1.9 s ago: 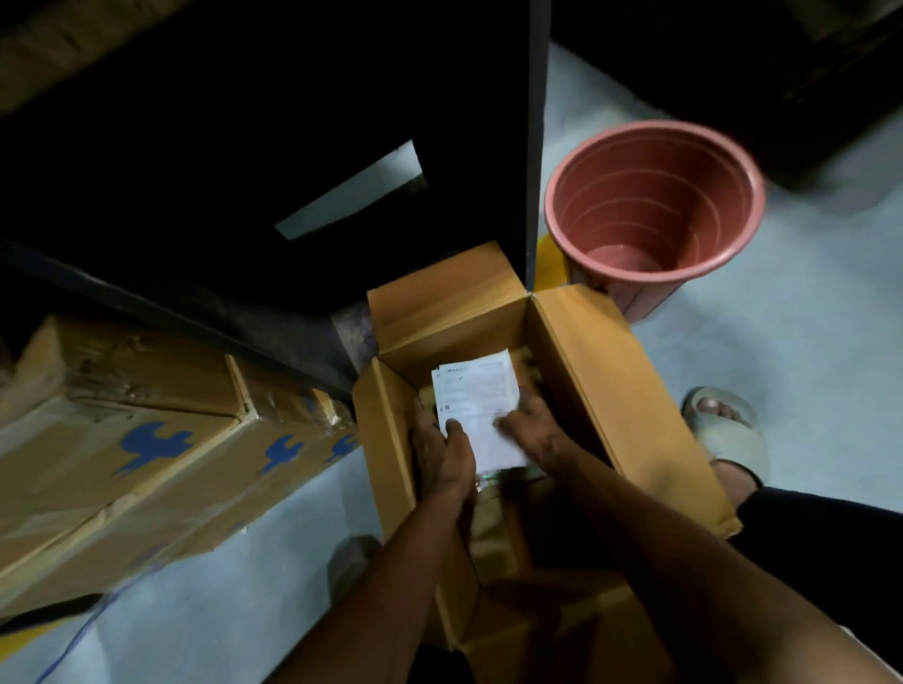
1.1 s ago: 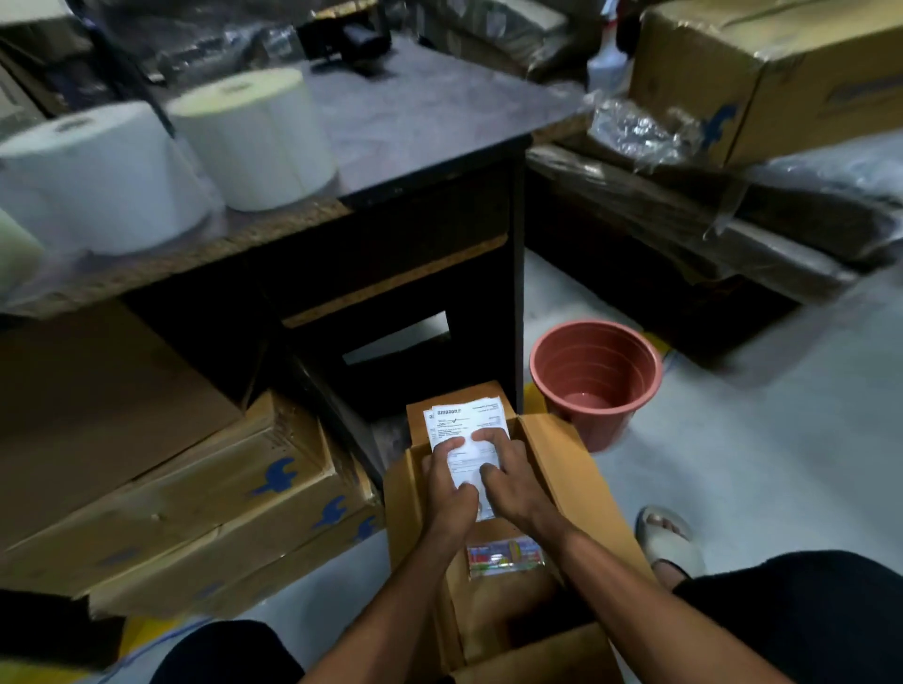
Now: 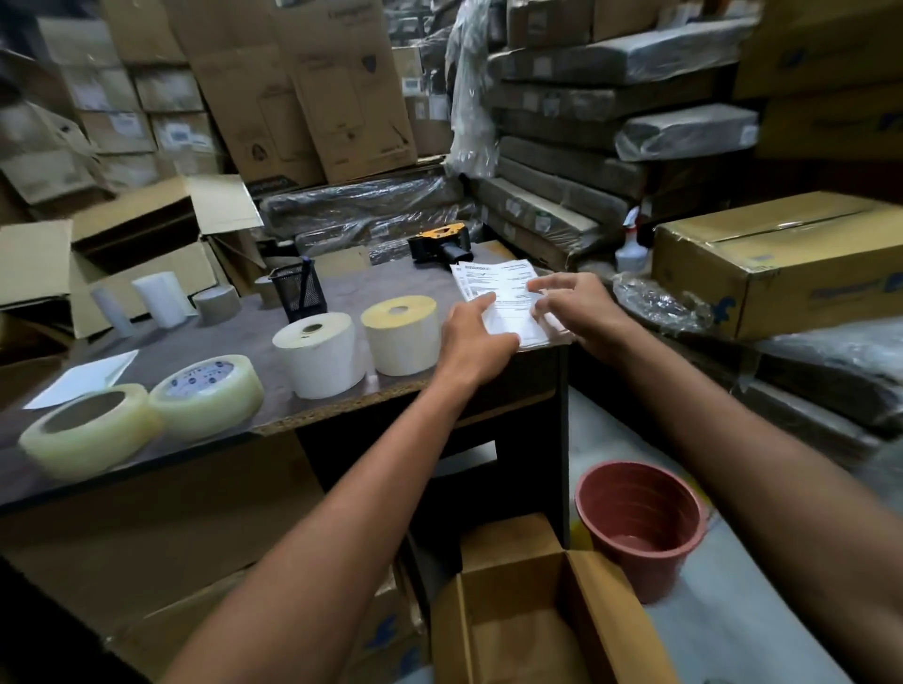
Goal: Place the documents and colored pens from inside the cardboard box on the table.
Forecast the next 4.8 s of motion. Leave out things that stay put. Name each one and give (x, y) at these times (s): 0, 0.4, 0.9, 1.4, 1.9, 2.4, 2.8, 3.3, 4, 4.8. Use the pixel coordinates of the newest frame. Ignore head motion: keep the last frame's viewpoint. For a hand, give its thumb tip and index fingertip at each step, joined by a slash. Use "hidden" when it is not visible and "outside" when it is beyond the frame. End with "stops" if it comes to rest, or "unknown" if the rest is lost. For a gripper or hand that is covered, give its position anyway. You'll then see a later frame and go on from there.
stack of printed documents: (508, 303) (496, 310) (486, 311) (495, 317) stops
left hand: (513, 339)/(489, 295) (508, 345)/(474, 312) (507, 337)/(484, 334) (495, 350)/(475, 326) (513, 460)/(516, 437) (513, 604)/(519, 594) (521, 666)/(525, 654) outside outside outside
right hand: (541, 315)/(526, 290) (530, 311)/(523, 309) (528, 306)/(519, 314) (545, 293)/(542, 297) (566, 414)/(558, 400) (559, 595)/(557, 588) outside/(566, 677) outside outside outside/(545, 660)

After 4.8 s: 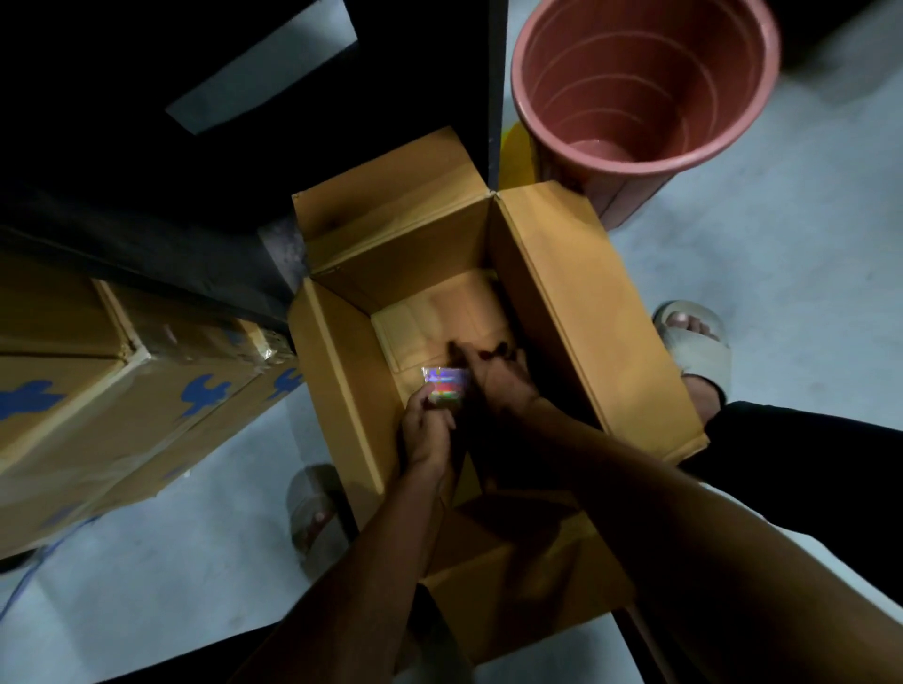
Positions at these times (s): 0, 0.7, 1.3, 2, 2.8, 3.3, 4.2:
pack of colored pens: (454, 385) (445, 335) hidden hidden hidden hidden hidden
left hand: (444, 427)/(439, 389) (414, 401)/(429, 345) unknown
right hand: (470, 371)/(468, 334) (488, 344)/(445, 326) unknown

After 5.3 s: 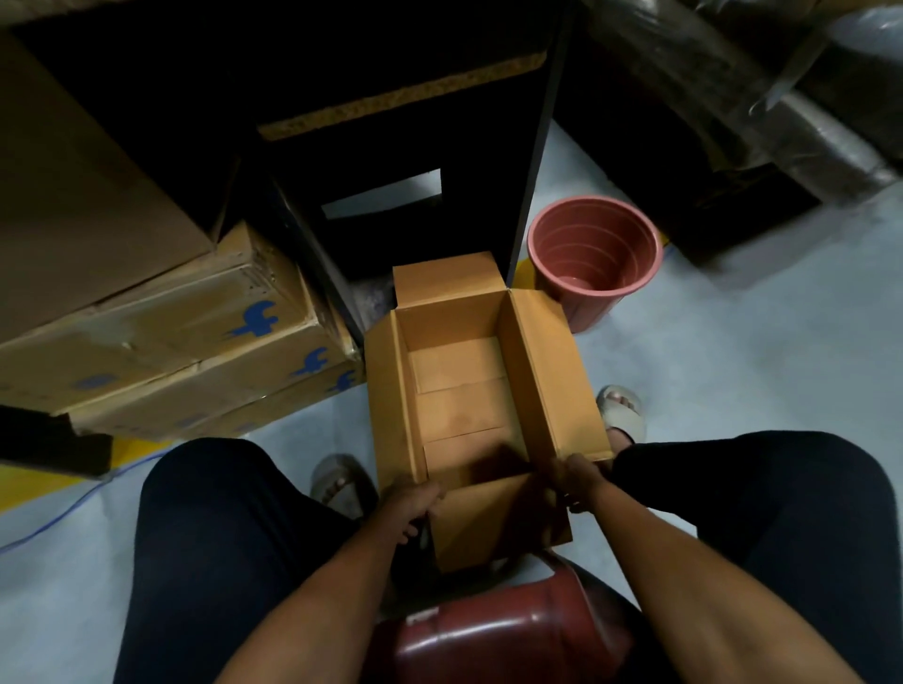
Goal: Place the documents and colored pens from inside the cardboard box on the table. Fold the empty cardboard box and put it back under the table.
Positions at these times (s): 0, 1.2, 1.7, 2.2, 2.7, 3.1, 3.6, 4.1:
small brown cardboard box: (477, 409) (478, 386) (469, 388) (476, 383) (477, 378) (484, 393) stops
left hand: (444, 491)/(434, 506) (430, 444)/(431, 445) (419, 409)/(425, 411) (423, 316)/(408, 308) (419, 291)/(408, 293) (401, 329)/(420, 325) (376, 380)/(380, 387) (380, 389)/(385, 404)

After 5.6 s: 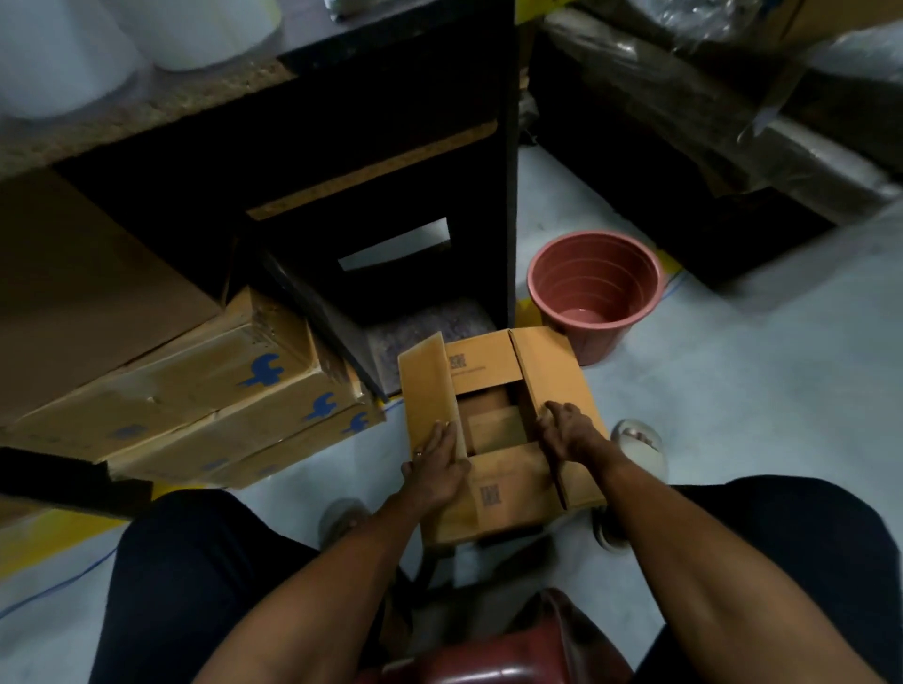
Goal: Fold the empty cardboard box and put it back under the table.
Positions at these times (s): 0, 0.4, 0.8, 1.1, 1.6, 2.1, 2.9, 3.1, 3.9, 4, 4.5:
small brown cardboard box: (494, 430) (496, 429) (495, 428) (498, 430) (485, 434) (468, 434) (470, 435) (462, 427) (444, 364) stops
left hand: (467, 463)/(454, 423) (465, 470)/(466, 439) (461, 475)/(459, 441) (458, 480)/(455, 444) (457, 478)/(453, 443) (448, 486)/(445, 446) (457, 468)/(434, 410) (456, 465)/(424, 410) (440, 421)/(407, 356) (454, 435)/(414, 364) (463, 474)/(444, 395)
right hand: (541, 420)/(558, 411) (555, 423)/(583, 408) (544, 410)/(582, 403) (543, 413)/(579, 405) (526, 436)/(557, 381) (489, 490)/(491, 448) (487, 458)/(501, 400) (480, 453)/(492, 386) (470, 395)/(476, 327) (473, 406)/(479, 337) (511, 451)/(483, 380)

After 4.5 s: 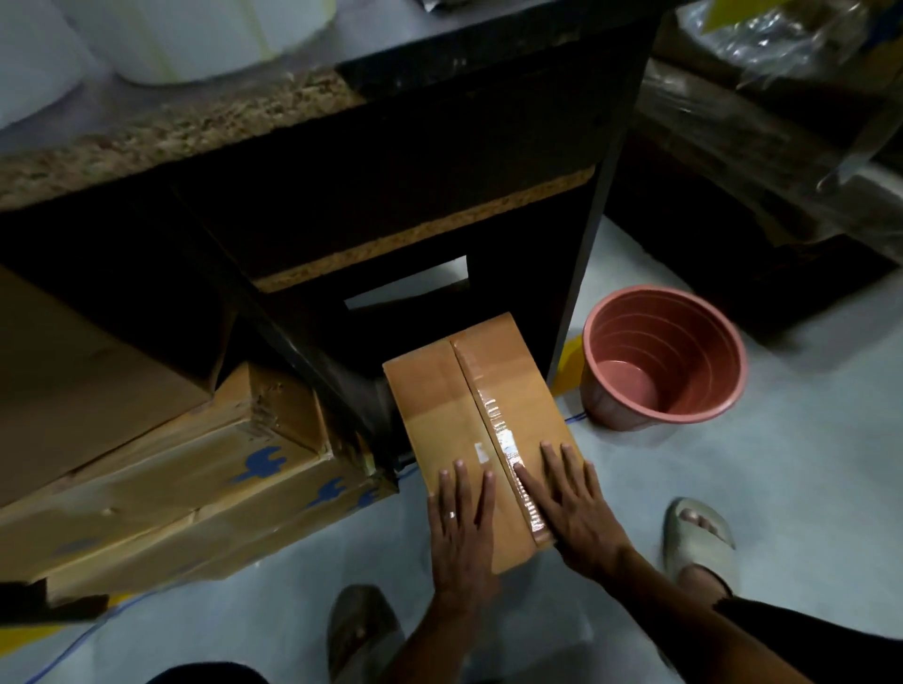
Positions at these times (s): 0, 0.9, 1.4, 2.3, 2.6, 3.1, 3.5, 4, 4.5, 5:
small brown cardboard box: (484, 437) (458, 389) (458, 381) (457, 373) (457, 375) (453, 381) stops
left hand: (506, 589)/(479, 483) (442, 445)/(447, 386) (443, 467)/(435, 409) (456, 451)/(438, 388) (450, 453)/(435, 397) (421, 485)/(417, 481) (361, 505)/(372, 460) (371, 485)/(374, 477) (234, 561)/(270, 563) unknown
right hand: (566, 559)/(528, 466) (503, 417)/(469, 378) (516, 437)/(498, 387) (502, 423)/(488, 365) (496, 434)/(490, 378) (470, 453)/(467, 390) (429, 463)/(424, 403) (433, 454)/(430, 439) (374, 480)/(375, 468) outside

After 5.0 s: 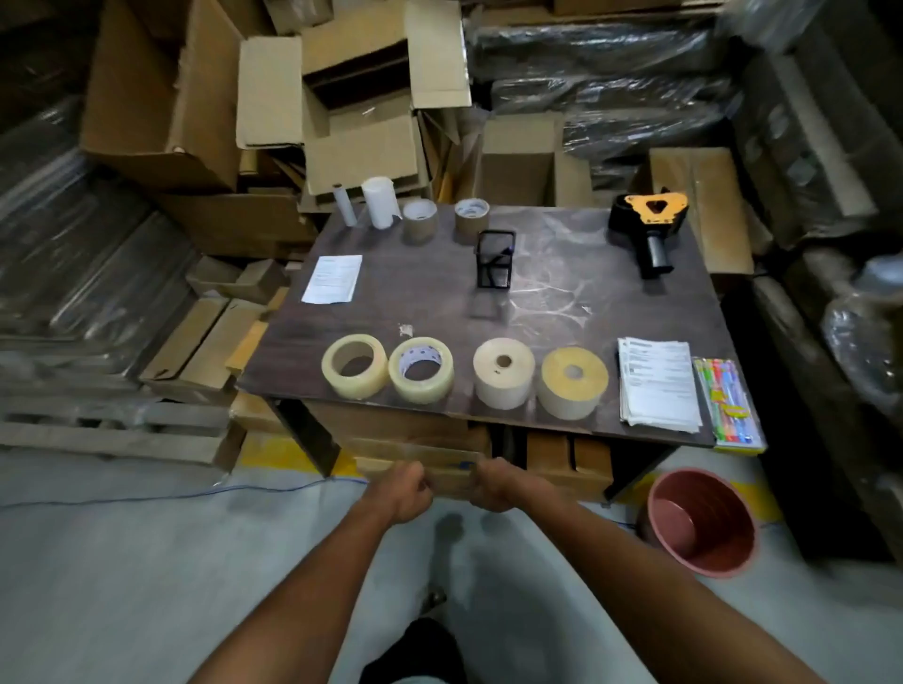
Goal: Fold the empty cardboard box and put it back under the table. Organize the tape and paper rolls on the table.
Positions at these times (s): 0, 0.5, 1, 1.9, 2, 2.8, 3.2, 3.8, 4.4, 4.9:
thin white paper roll: (344, 206) (344, 206) (344, 206) (344, 206) (344, 206) (353, 211) (355, 216) (378, 256) (383, 286) (382, 286)
loosely wound white paper roll: (380, 202) (380, 202) (380, 202) (380, 202) (380, 202) (368, 198) (371, 211) (390, 253) (393, 273) (396, 275)
left hand: (431, 493)/(429, 494) (341, 380)/(354, 377) (356, 329)/(364, 327) (341, 247)/(351, 251) (338, 242)/(346, 241) (356, 217)/(351, 206) (358, 220)/(355, 214) (380, 267)/(378, 258) (387, 298)/(384, 287) (380, 301)/(379, 283)
right hand: (474, 495)/(482, 489) (409, 375)/(415, 372) (404, 319)/(406, 325) (390, 240)/(392, 237) (380, 223)/(384, 213) (362, 198)/(371, 178) (368, 210)/(372, 196) (381, 256)/(395, 251) (378, 281)/(401, 278) (382, 293)/(408, 272)

